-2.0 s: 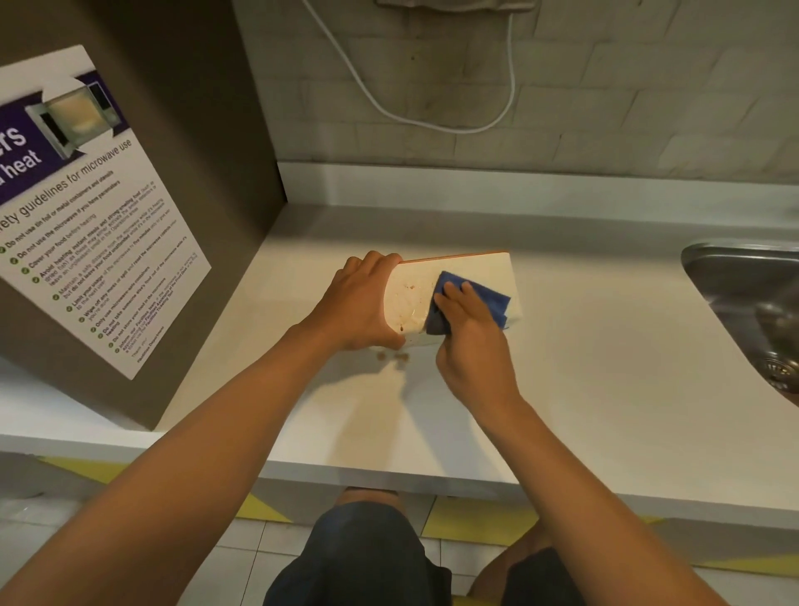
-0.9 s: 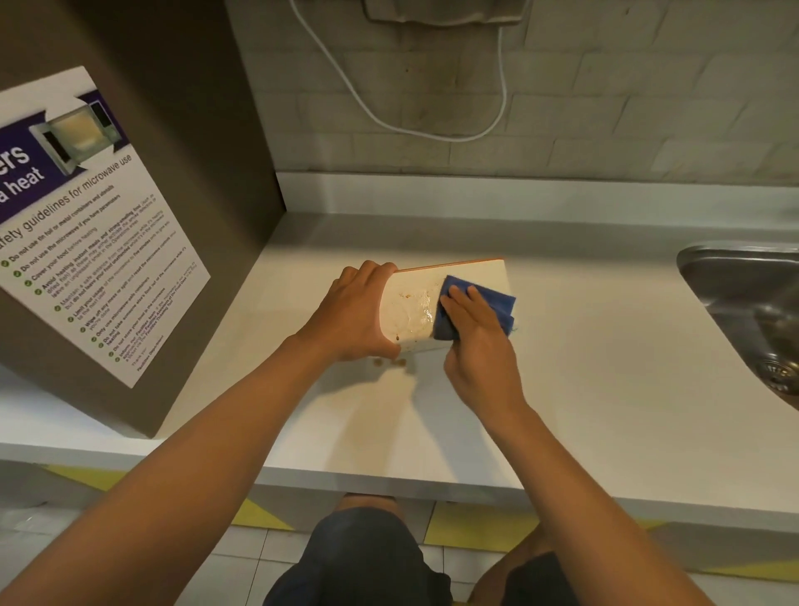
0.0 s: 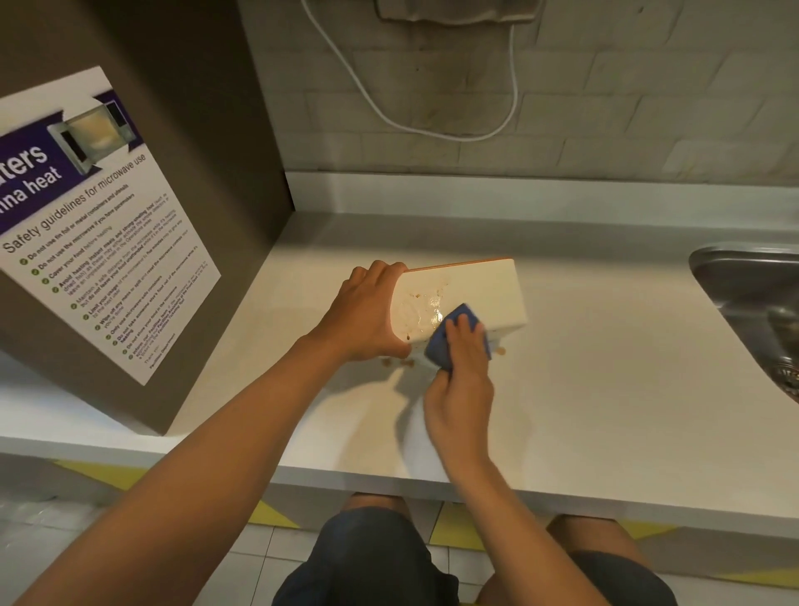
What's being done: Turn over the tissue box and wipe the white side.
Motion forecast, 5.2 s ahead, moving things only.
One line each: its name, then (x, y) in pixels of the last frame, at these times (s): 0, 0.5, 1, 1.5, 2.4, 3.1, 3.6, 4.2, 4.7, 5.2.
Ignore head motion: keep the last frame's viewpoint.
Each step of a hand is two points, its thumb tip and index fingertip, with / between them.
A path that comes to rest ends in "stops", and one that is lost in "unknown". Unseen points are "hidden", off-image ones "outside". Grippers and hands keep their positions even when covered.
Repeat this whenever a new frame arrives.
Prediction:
blue cleaning cloth: (456, 336) (454, 342) (484, 293) (449, 307) (452, 316) (493, 322) (454, 313) (447, 290) (451, 295) (442, 314)
right hand: (438, 369)/(452, 324) (452, 371)/(460, 326) (460, 321)/(455, 285) (440, 337)/(422, 307) (454, 353)/(433, 322) (487, 356)/(473, 321) (447, 340)/(431, 308) (424, 316)/(420, 282) (436, 321)/(427, 289) (431, 350)/(416, 312)

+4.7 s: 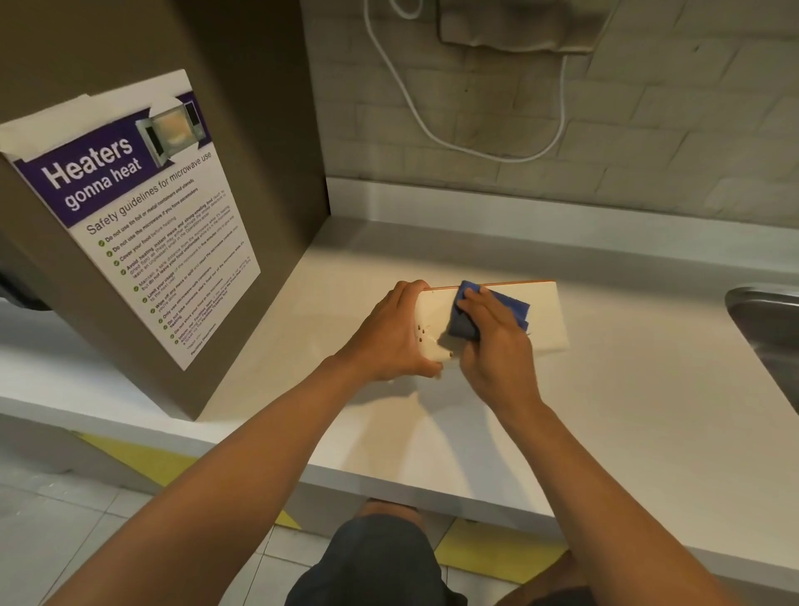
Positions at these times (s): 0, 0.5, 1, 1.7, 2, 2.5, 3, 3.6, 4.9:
blue cleaning cloth: (488, 311) (478, 329) (485, 347) (495, 331) (458, 334) (460, 336) (487, 321) (453, 317) (456, 349)
left hand: (444, 372)/(430, 291) (445, 368)/(431, 291) (441, 371)/(432, 290) (446, 369)/(435, 290) (446, 361)/(434, 290) (450, 367)/(437, 295) (452, 374)/(435, 288) (452, 367)/(431, 295) (448, 348)/(426, 298)
right hand: (471, 336)/(464, 303) (464, 364)/(451, 324) (468, 378)/(458, 338) (486, 354)/(474, 319) (445, 363)/(433, 327) (456, 363)/(439, 330) (473, 346)/(467, 305) (436, 347)/(419, 312) (440, 386)/(423, 351)

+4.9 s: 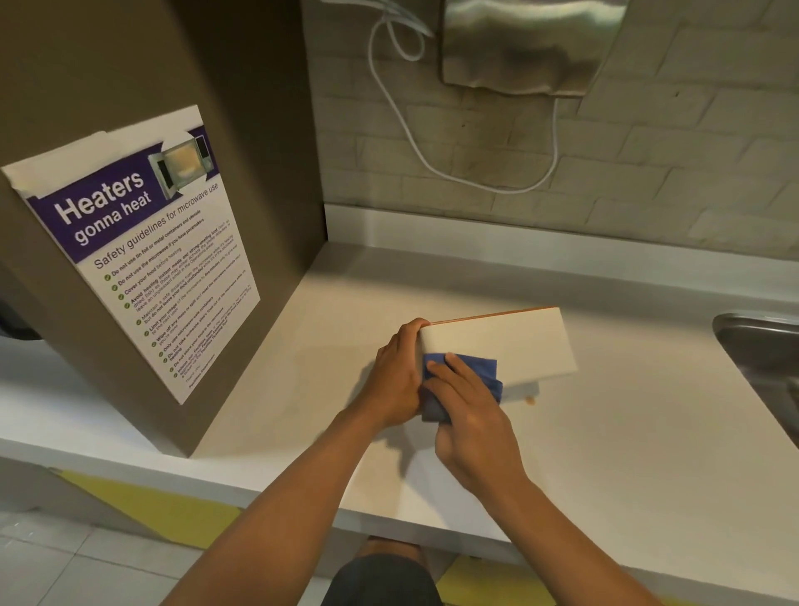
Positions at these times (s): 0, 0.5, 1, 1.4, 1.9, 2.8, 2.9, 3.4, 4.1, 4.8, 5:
white tissue box with wooden lid: (496, 355) (495, 352) (498, 354) (497, 350) (502, 345) (521, 354) (523, 350) (534, 352) stops
blue cleaning cloth: (462, 381) (451, 344) (468, 414) (577, 360) (539, 349) (588, 361) (594, 378) (606, 367) (592, 373) (584, 330) (569, 364)
left hand: (453, 379)/(429, 328) (438, 383)/(422, 327) (463, 402)/(432, 326) (486, 400)/(476, 305) (505, 395)/(524, 300) (494, 400)/(497, 305) (502, 397)/(502, 301) (514, 394)/(514, 297) stops
right hand: (447, 419)/(429, 383) (427, 368)/(423, 339) (494, 434)/(469, 397) (577, 372)/(575, 334) (507, 406)/(538, 294) (550, 406)/(570, 321) (572, 389)/(592, 333) (598, 396)/(602, 352) (583, 409)/(584, 358) (550, 364)/(543, 314) (563, 391)/(544, 344)

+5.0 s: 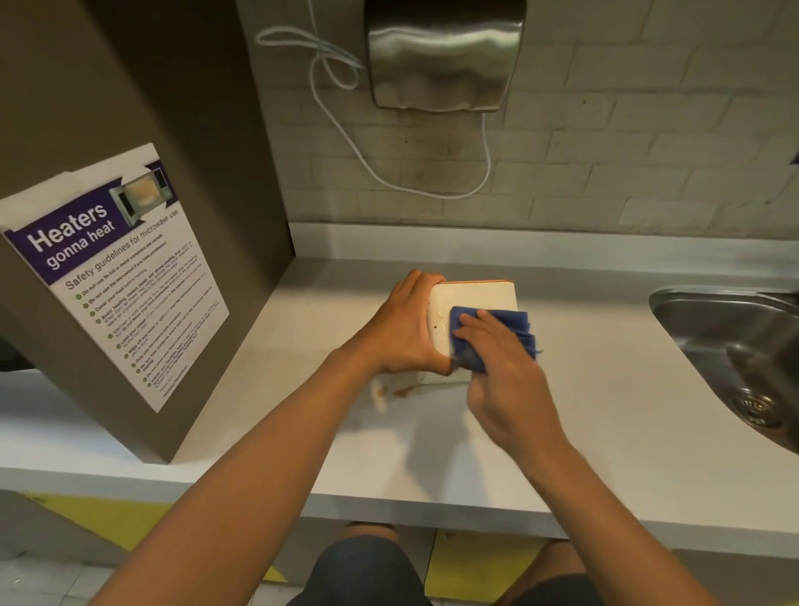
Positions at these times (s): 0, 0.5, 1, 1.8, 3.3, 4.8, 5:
blue cleaning cloth: (492, 336) (502, 322) (495, 315) (458, 308) (484, 345) (514, 289) (534, 288)
left hand: (457, 366)/(446, 289) (455, 365)/(444, 288) (460, 357)/(441, 285) (456, 342)/(440, 285) (465, 346)/(442, 277) (470, 358)/(445, 284) (470, 357)/(445, 283)
right hand: (489, 360)/(471, 322) (494, 349)/(475, 313) (481, 330)/(464, 300) (449, 337)/(428, 316) (475, 374)/(466, 329) (508, 306)/(492, 292) (538, 306)/(513, 290)

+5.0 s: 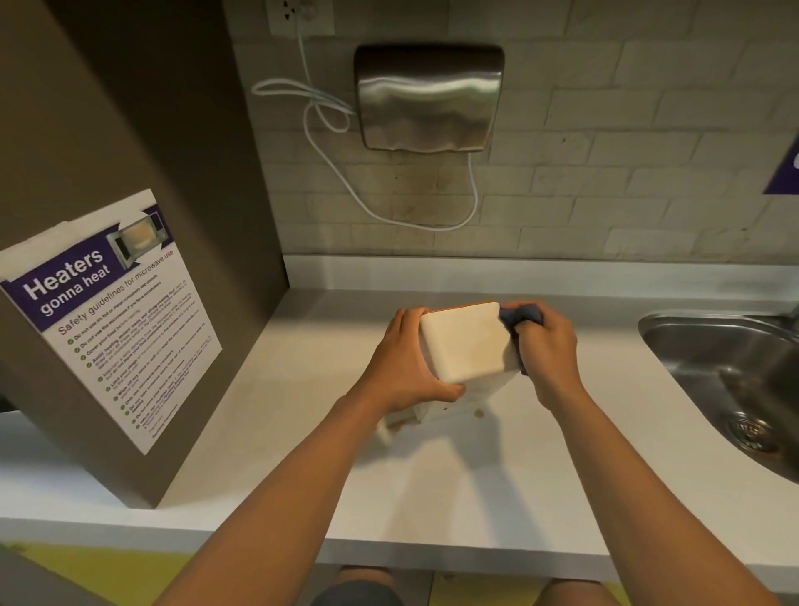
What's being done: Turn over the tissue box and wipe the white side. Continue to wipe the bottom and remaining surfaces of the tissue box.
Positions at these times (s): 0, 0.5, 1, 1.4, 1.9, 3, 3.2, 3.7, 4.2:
white tissue box with wooden lid: (462, 350) (470, 361) (436, 383) (434, 390) (432, 396) (435, 399) (432, 399) (433, 398) (435, 392)
blue cleaning cloth: (522, 321) (530, 381) (519, 348) (497, 362) (496, 375) (500, 414) (496, 380) (491, 371) (494, 386)
left hand: (462, 392)/(435, 318) (458, 412)/(433, 328) (460, 424)/(460, 340) (460, 432)/(461, 355) (392, 434)/(398, 346) (395, 446)/(390, 369) (396, 448)/(390, 370) (398, 450)/(390, 370) (395, 443)/(388, 367)
right hand: (526, 339)/(501, 323) (539, 388)/(520, 361) (521, 358)/(507, 330) (470, 436)/(484, 347) (470, 441)/(481, 363) (497, 435)/(497, 394) (492, 392)/(489, 367) (491, 384)/(492, 361) (491, 418)/(490, 370)

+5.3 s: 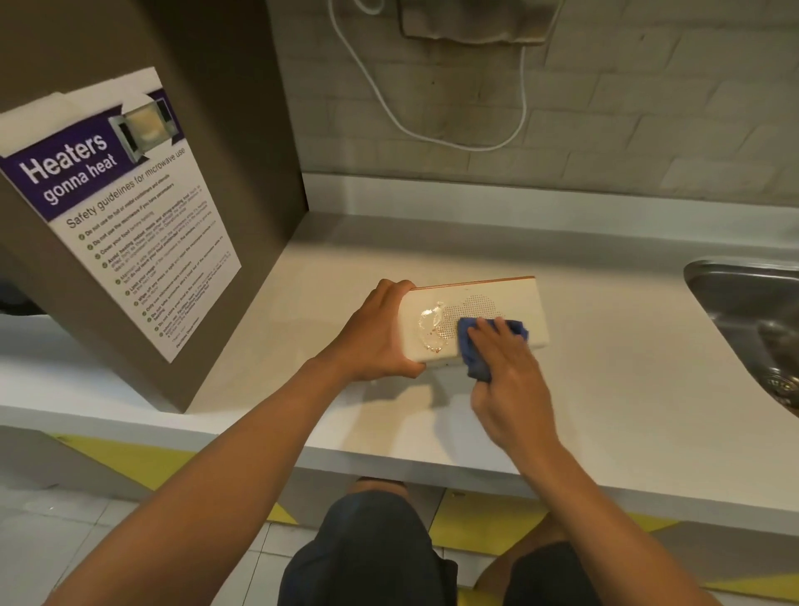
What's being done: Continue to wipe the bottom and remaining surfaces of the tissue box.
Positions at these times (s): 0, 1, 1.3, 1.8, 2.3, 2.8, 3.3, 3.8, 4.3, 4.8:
blue cleaning cloth: (487, 342) (488, 323) (451, 333) (442, 337) (446, 334) (432, 327) (429, 318) (484, 302) (485, 325) (442, 330)
right hand: (487, 374)/(479, 329) (480, 357)/(480, 308) (452, 369)/(445, 321) (442, 372)/(430, 325) (446, 363)/(430, 325) (432, 360)/(418, 316) (428, 353)/(414, 311) (472, 329)/(465, 294) (479, 348)/(470, 304) (440, 362)/(426, 311)

